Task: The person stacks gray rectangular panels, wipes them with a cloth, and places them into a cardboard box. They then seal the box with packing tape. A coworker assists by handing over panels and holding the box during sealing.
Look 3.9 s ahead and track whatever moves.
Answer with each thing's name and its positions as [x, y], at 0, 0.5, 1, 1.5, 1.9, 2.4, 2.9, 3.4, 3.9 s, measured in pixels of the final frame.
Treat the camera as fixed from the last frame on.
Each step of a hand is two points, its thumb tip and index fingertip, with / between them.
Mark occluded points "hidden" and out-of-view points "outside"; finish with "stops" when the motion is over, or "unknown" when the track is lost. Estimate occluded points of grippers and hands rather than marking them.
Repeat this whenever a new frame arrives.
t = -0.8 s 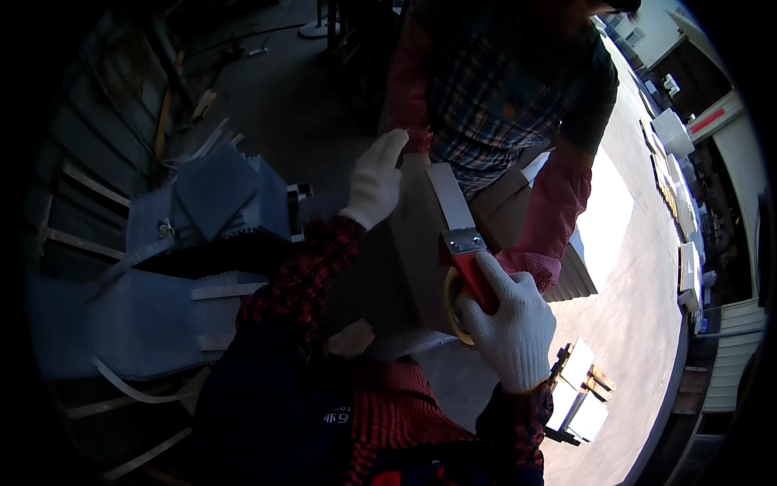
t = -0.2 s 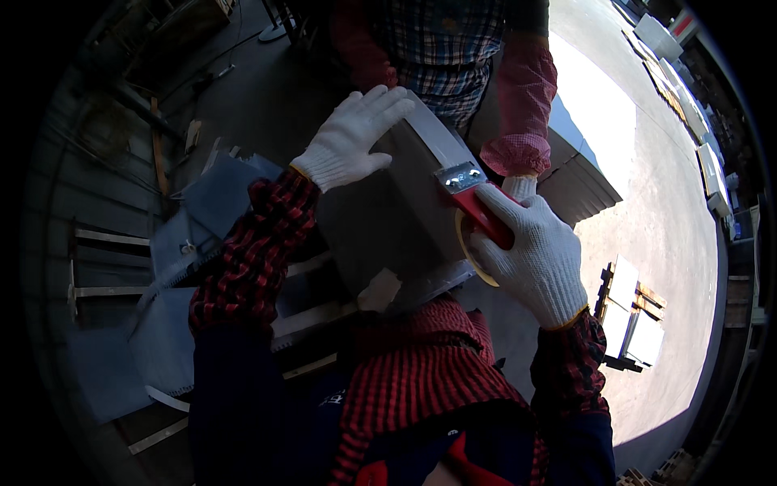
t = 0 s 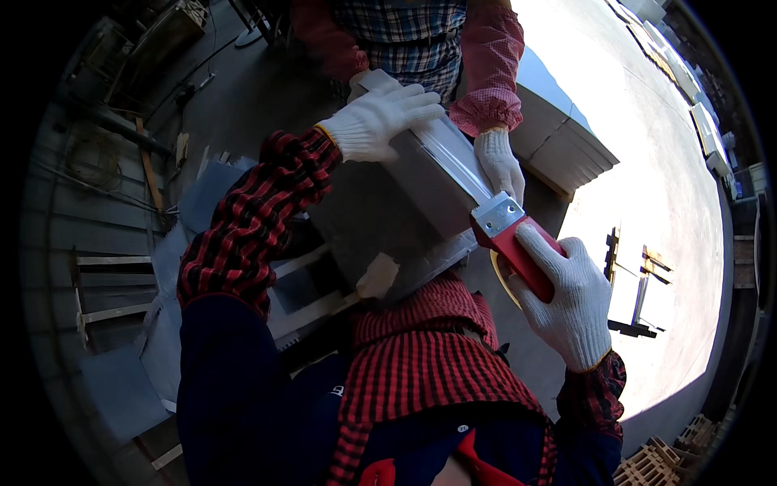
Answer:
red packing tape dispenser: [515, 249] [533, 297] [496, 243] [428, 276] [373, 275] [371, 264] [370, 253] stops
white cardboard box: [427, 158] [427, 158] [427, 158] [427, 158] [427, 158] [425, 155] [421, 155] [453, 156] [444, 169]
left hand: [394, 147]/[442, 110] [417, 188]/[460, 139] [487, 213]/[498, 182] [480, 222]/[485, 210] [471, 220]/[490, 218] [442, 234]/[449, 229] [421, 233]/[419, 222] [415, 203]/[403, 215] [417, 199]/[412, 213]
right hand: [515, 280]/[528, 232] [528, 332]/[539, 297] [504, 279]/[507, 250] [426, 280]/[425, 262] [381, 253]/[388, 243] [531, 189]/[506, 167] [453, 169]/[485, 127] [502, 130]/[506, 122] [501, 155]/[497, 149]

